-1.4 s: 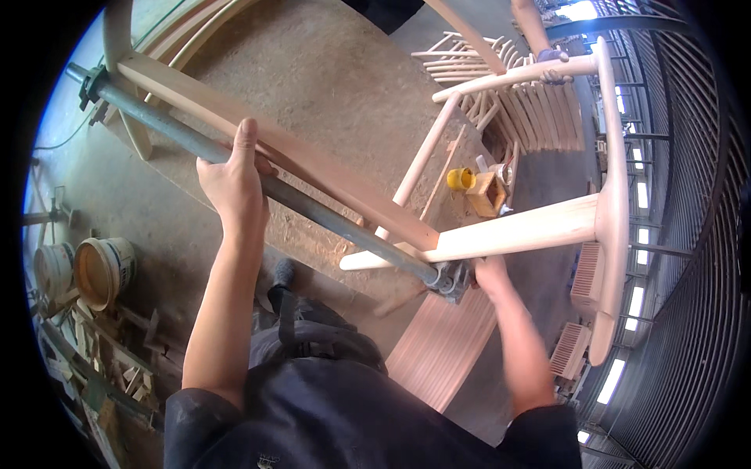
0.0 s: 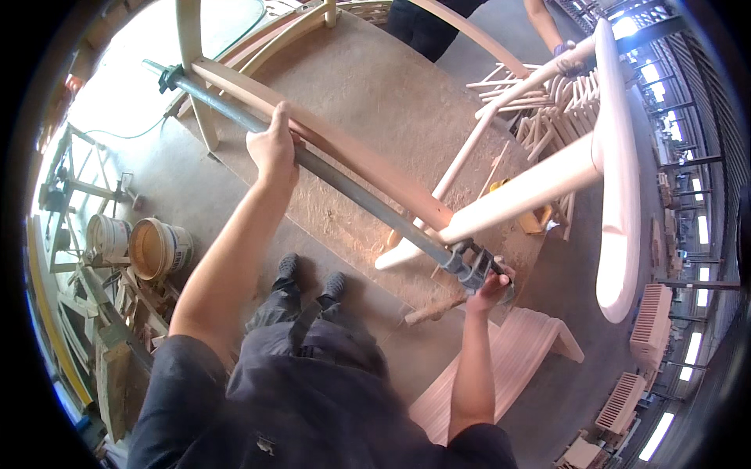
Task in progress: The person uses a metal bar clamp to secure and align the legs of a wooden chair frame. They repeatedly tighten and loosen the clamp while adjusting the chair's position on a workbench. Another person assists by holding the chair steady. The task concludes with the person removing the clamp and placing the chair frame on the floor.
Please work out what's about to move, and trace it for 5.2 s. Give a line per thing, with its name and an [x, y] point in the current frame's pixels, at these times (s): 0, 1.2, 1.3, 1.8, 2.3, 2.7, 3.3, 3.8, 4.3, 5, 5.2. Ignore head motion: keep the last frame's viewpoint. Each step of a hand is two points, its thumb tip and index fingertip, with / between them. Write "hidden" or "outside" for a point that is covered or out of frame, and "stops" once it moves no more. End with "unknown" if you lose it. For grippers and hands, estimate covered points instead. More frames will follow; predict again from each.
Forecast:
metal bar clamp: [329, 176] [331, 176] [335, 177] [314, 166] [293, 145] [303, 155] [336, 182] [355, 192] [337, 186] [353, 195] [334, 202]
left hand: [287, 106]/[285, 118] [285, 102]/[286, 114] [284, 99]/[286, 113] [283, 102]/[284, 118] [349, 143]/[349, 153] [342, 143]/[340, 155] [328, 137]/[330, 154] [328, 134]/[332, 149] [312, 131]/[327, 143] [319, 132]/[322, 151] [301, 141]/[307, 165]
right hand: [504, 278]/[495, 266] [492, 287]/[493, 268] [494, 282]/[502, 266] [515, 261]/[516, 263] [515, 238]/[509, 244] [529, 249]/[528, 249] [534, 284]/[514, 290] [508, 288]/[491, 268] [506, 230]/[506, 225] [527, 285]/[482, 293] [513, 275]/[480, 272]

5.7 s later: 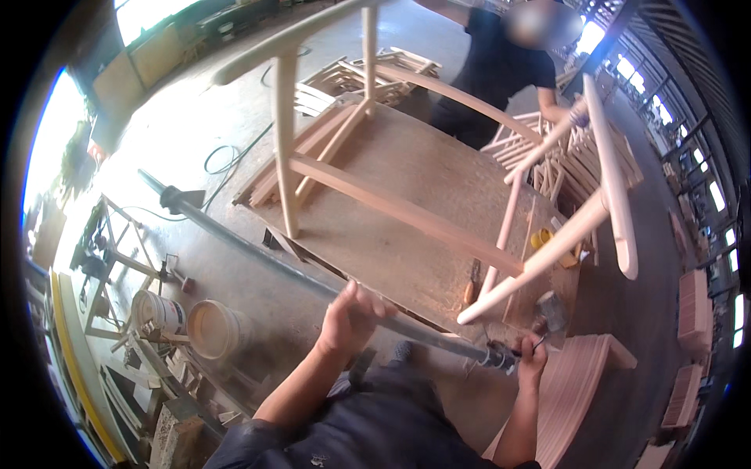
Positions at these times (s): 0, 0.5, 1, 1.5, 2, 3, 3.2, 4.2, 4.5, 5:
metal bar clamp: [329, 295] [245, 302] [500, 332] [514, 376] [440, 468] outside outside outside outside outside
wooden chair frame: [417, 215] [417, 215] [417, 215] [417, 215] [417, 215] [440, 174] [447, 155] [469, 109] [506, 142] [523, 145]
left hand: [353, 284]/[361, 309] [349, 343]/[350, 356] [465, 388]/[449, 337] [336, 277]/[341, 268] [271, 128]/[287, 109] [312, 124]/[334, 118] [285, 128]/[332, 110] [515, 159]/[519, 129] [580, 199]/[581, 184] [592, 203]/[591, 197]
right hand: [524, 339]/[521, 334] [423, 381]/[439, 343] [440, 349]/[448, 338] [482, 357]/[461, 372] [438, 437]/[414, 431] outside outside outside outside outside

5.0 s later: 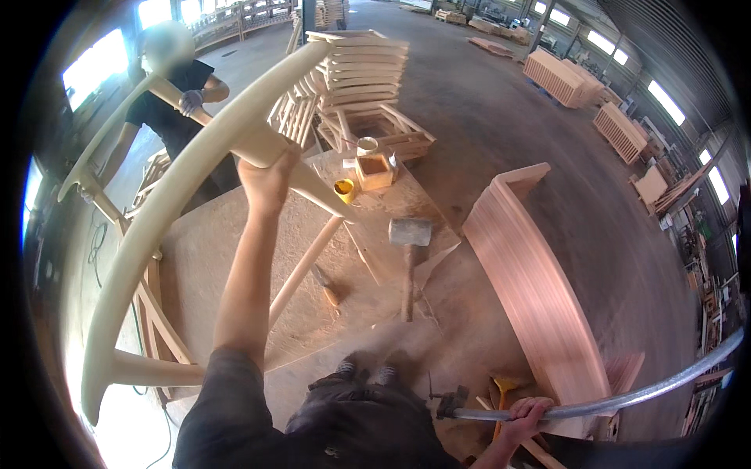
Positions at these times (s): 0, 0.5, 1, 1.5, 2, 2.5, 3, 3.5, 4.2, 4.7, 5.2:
metal bar clamp: [575, 410] [591, 371] [591, 361] [580, 336] [538, 393] [555, 412] [582, 385] [563, 347] outside [269, 456] outside
wooden chair frame: [194, 193] [195, 203] [188, 207] [171, 221] [159, 258] [182, 241] [215, 291] [222, 299] [229, 295] stops
left hand: [294, 151]/[288, 147] [274, 137]/[265, 132] [289, 134]/[278, 132] [213, 361]/[193, 371] [193, 333]/[189, 320] [237, 264]/[230, 262] [328, 180]/[305, 177] [355, 228]/[317, 208] [198, 462]/outside outside unknown
right hand: [546, 399]/[534, 410] [562, 370]/[547, 383] [565, 357]/[551, 373] [559, 332]/[545, 349] [512, 386]/[494, 403] [522, 404]/[509, 415] [546, 379]/[535, 392] [519, 355]/[512, 367] [375, 445]/[374, 427] [476, 325]/[425, 337] [410, 332]/[397, 335]

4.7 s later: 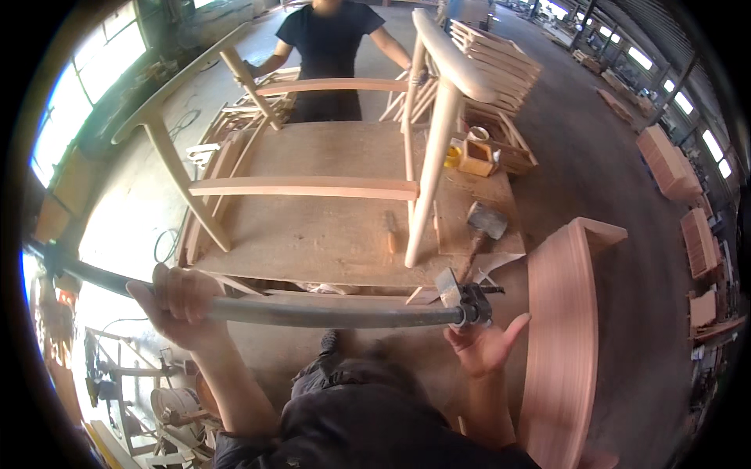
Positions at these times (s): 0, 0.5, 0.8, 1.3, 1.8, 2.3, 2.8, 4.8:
metal bar clamp: [264, 311] [198, 336] [204, 315] [187, 243] [274, 244] [294, 247] [291, 249] [295, 227]
right hand: [516, 313]/[468, 300] [454, 294]/[442, 290] [426, 307]/[438, 281] [456, 262]/[439, 260] [475, 245]/[460, 243] [474, 235]/[464, 232] [467, 230]/[473, 230] [473, 204]/[468, 204]

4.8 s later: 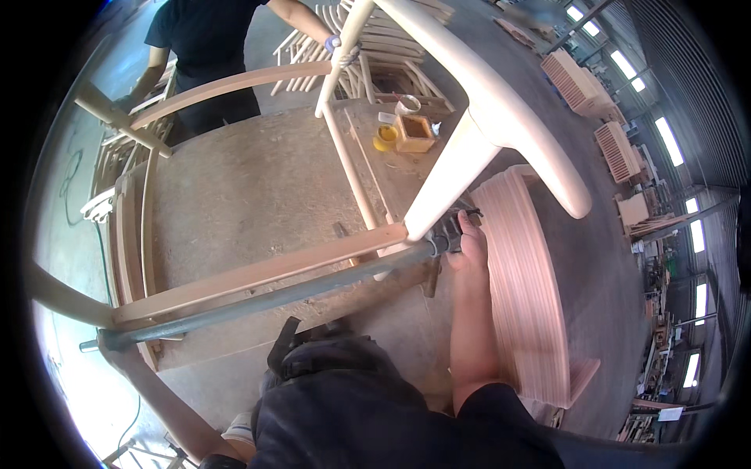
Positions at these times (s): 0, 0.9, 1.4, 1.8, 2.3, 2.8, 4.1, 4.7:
metal bar clamp: [276, 298] [274, 298] [277, 296] [281, 295] [314, 284] [314, 290] [310, 295] [293, 292]
left hand: [99, 333]/[103, 319] [105, 331]/[109, 318] [103, 330]/[107, 316] [105, 332]/[108, 320] [222, 291]/[229, 293] [264, 274]/[259, 281] [262, 275]/[266, 278] [275, 286]/[263, 295]
right hand: [463, 211]/[455, 209] [466, 211]/[460, 208] [466, 206]/[461, 204] [469, 205]/[459, 205] [460, 209]/[451, 211] [454, 236]/[450, 236] [476, 227]/[474, 223] [445, 190]/[438, 191]

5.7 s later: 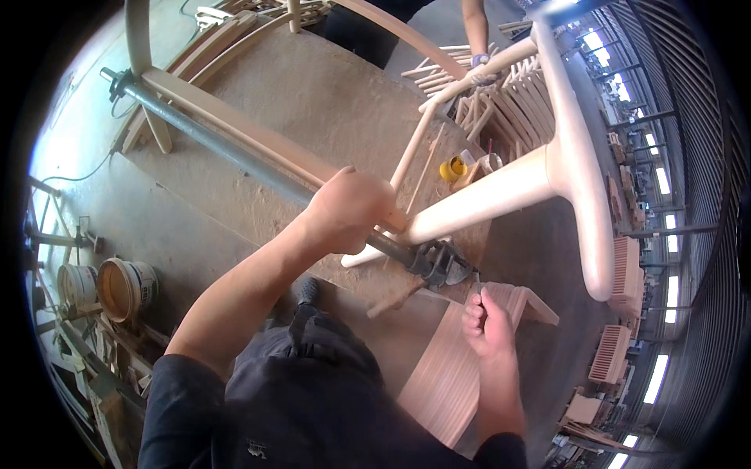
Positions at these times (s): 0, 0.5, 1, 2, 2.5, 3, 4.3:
metal bar clamp: [276, 181] [276, 175] [270, 188] [259, 168] [260, 168] [272, 180] [272, 188]
left hand: [371, 220]/[383, 209] [385, 213]/[402, 211] [373, 215]/[400, 217] [367, 214]/[374, 203] [375, 224]/[381, 208] [361, 225]/[374, 204] [366, 223]/[382, 203]
right hand: [484, 294]/[475, 306] [488, 267]/[490, 273] [440, 253]/[433, 253] [480, 280]/[494, 267] [478, 233]/[469, 236] [444, 268]/[441, 266] [451, 239]/[445, 246]

